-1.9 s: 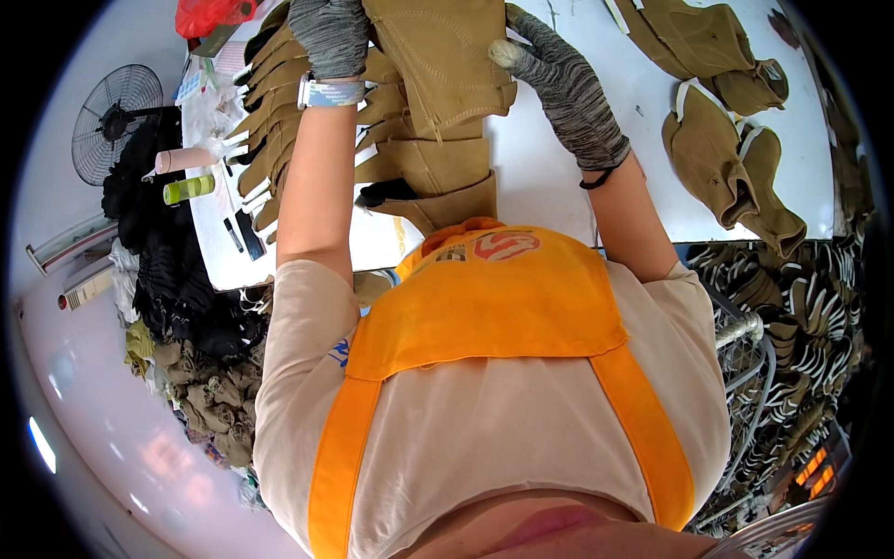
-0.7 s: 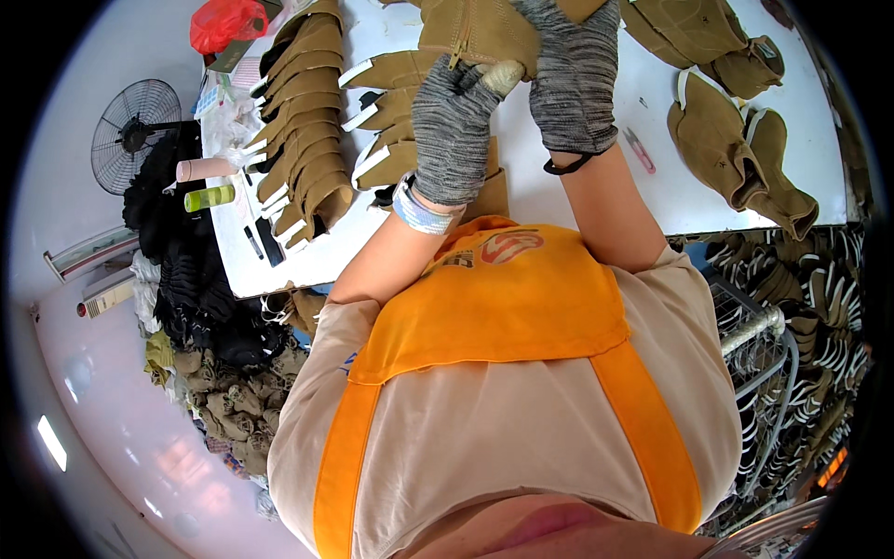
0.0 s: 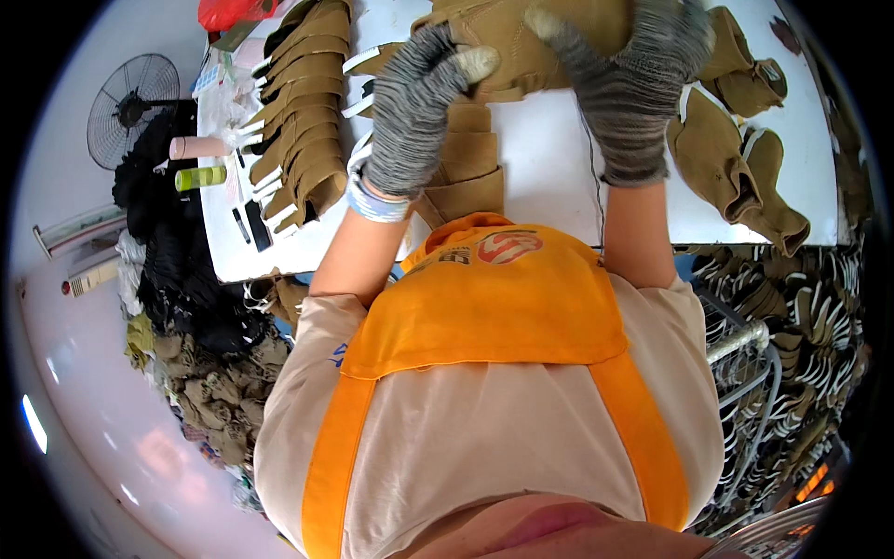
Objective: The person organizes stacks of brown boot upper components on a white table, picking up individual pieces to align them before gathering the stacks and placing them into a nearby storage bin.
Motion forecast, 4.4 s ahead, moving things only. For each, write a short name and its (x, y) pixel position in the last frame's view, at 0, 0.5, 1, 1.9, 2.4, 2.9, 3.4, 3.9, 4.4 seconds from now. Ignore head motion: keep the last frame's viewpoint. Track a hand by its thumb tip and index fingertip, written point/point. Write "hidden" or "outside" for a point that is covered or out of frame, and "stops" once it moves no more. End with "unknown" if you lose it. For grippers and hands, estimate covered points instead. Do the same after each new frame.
brown zippered boot upper: (528, 42) (463, 95) (451, 135) (409, 328) (411, 319) (437, 282) (446, 254) (401, 5) (405, 9)
left hand: (489, 58)/(487, 39) (466, 72)/(437, 17) (446, 104)/(433, 63) (432, 247)/(455, 157) (459, 253)/(481, 167) (454, 234)/(476, 151) (464, 217)/(474, 138) (449, 57)/(421, 35) (414, 37)/(438, 34)
right hand: (524, 13)/outside (489, 112)/(528, 11) (478, 127)/(497, 58) (473, 214)/(481, 179) (467, 178)/(446, 164) (464, 196)/(490, 175) (471, 182)/(479, 157) (571, 59)/(549, 55) outside

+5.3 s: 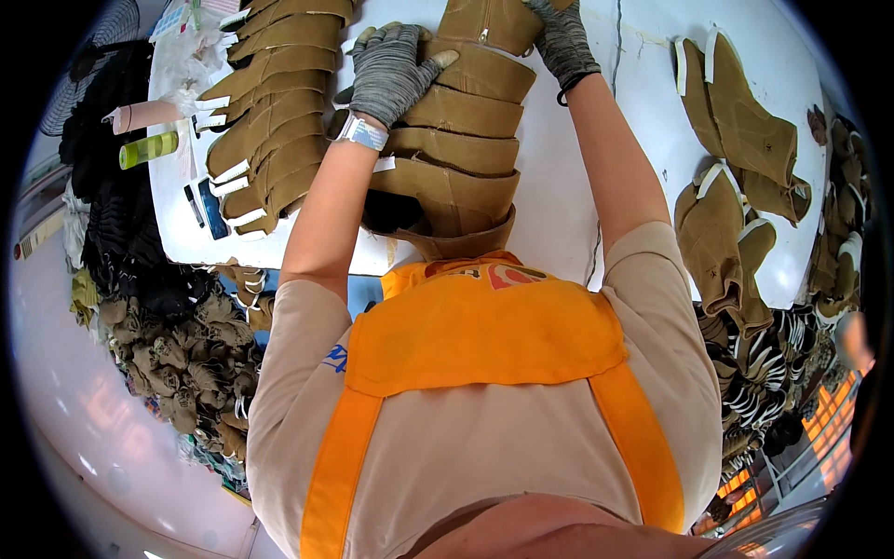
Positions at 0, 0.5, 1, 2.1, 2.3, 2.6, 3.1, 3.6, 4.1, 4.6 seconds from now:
brown zippered boot upper: (489, 24) (469, 25) (488, 29) (496, 43) stops
brown zippered boot upper: hidden hidden hidden outside outside outside (675, 24) (625, 35) (556, 86) (606, 124)
brown zippered boot upper: hidden hidden hidden hidden hidden hidden outside outside outside (589, 24)
left hand: (451, 55)/(425, 31) (452, 70)/(421, 35) (468, 11)/outside (503, 48)/(477, 12) (495, 46)/(468, 14) outside outside outside outside (452, 83)/(467, 69)
right hand: outside (488, 29)/outside (526, 26)/(525, 29) outside outside (610, 1)/outside (694, 67)/(695, 60) (678, 105)/(688, 83) (628, 225)/(651, 147) (693, 167)/(687, 114)

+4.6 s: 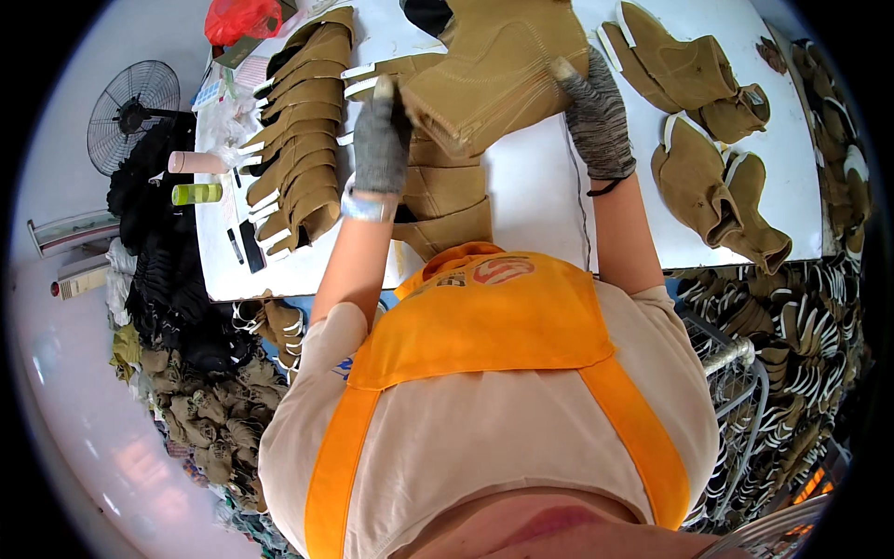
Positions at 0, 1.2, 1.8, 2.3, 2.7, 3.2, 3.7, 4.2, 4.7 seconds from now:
brown zippered boot upper: (496, 73) (419, 92) (415, 59) (419, 115) (435, 149) (402, 62) (368, 4) (414, 23) (389, 23)
left hand: (390, 81)/(405, 78) (356, 121)/(449, 74) (426, 104)/(472, 96) (478, 209)/(484, 192) (465, 81)/(438, 82) outside/(394, 18) (361, 3)/(358, 14) (399, 59)/(393, 62) (400, 60)/(393, 63)
right hand: (560, 63)/(555, 41) (456, 142)/(473, 105) (469, 127)/(472, 116) (460, 93)/(466, 83) (461, 136)/(466, 130) (479, 97)/(480, 74) outside (447, 2)/outside (437, 18)/(446, 14)

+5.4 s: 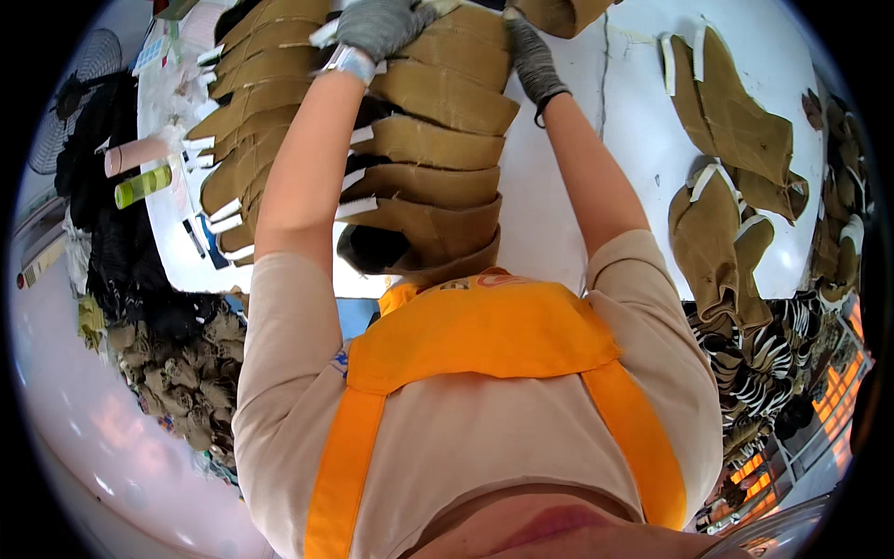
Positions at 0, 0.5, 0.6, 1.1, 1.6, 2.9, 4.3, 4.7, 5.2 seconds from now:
brown zippered boot upper: (468, 25) (449, 33) stops
brown zippered boot upper: (562, 14) (562, 14) (562, 14) outside (723, 487) (610, 394) (604, 466) (566, 346) (547, 369)
left hand: (432, 16)/(406, 10) (421, 10)/outside (414, 12)/(410, 2) outside (562, 241)/(583, 194) (455, 209)/(509, 154) (470, 270)/(504, 191) (436, 318)/(512, 200) (507, 271)/(520, 225)
right hand: (504, 18)/(503, 15) (584, 12)/(593, 5) outside outside (712, 110)/(712, 102) (556, 250)/(615, 257) (675, 236)/(691, 195) (505, 307)/(544, 260) (529, 316)/(532, 300)

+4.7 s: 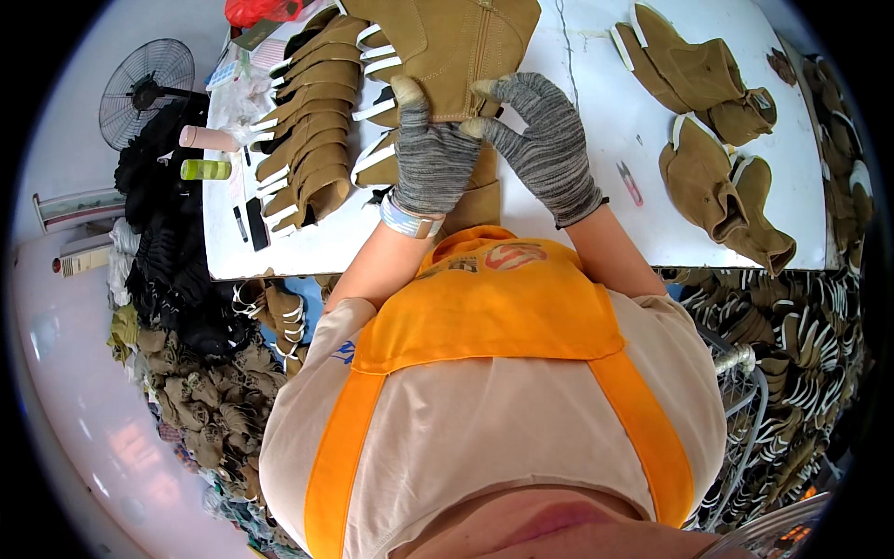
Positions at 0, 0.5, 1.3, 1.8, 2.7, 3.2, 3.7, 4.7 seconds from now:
brown zippered boot upper: (458, 49) (410, 54) (420, 63) (420, 55) (519, 41) (506, 48) (488, 62) (498, 69)
left hand: (398, 88)/(452, 59) (459, 103)/(472, 92) (414, 94)/(462, 78) (438, 92)/(459, 76) (520, 89)/(490, 72) (519, 100)/(490, 83) (516, 118)/(490, 111) (463, 78)/(452, 80)
right hand: (465, 134)/(483, 91) (477, 121)/(473, 102) (476, 46)/(482, 32) (504, 68)/(515, 42) (556, 65)/(531, 58) (529, 102)/(526, 66) (510, 105)/(516, 82) (571, 85)/(560, 82)

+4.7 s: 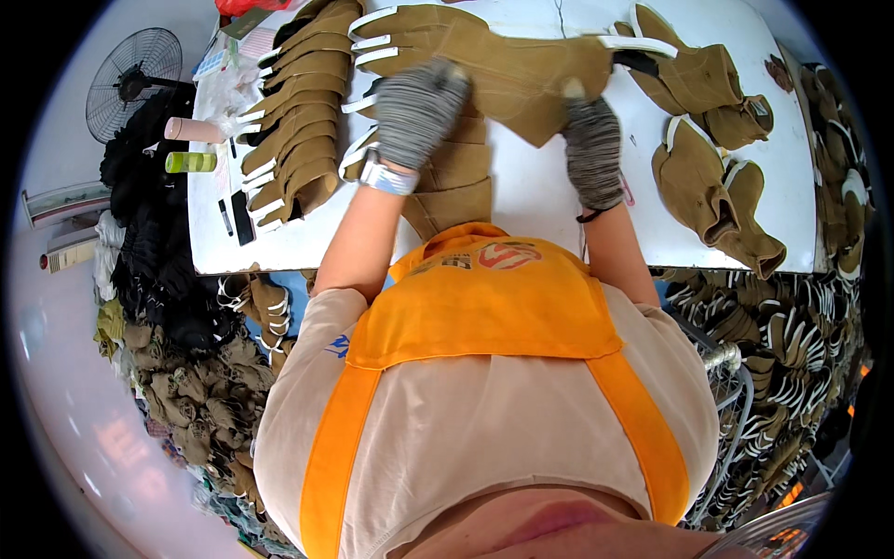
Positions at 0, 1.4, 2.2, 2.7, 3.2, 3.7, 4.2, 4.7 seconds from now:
brown zippered boot upper: (524, 77) outside outside outside outside stops
brown zippered boot upper: outside outside outside outside outside outside (631, 46) (568, 55)
brown zippered boot upper: hidden hidden hidden hidden hidden outside (545, 61) hidden
left hand: (463, 73)/(452, 74) outside (426, 10)/(411, 2) (443, 7)/(426, 8) (450, 4)/(438, 8) outside/(531, 4) (547, 30)/(521, 22) outside
right hand: (575, 87)/(563, 82) outside (454, 19)/outside (474, 13)/(493, 26) outside (635, 33)/(632, 26) (681, 116)/(692, 90) (628, 127)/(643, 115)

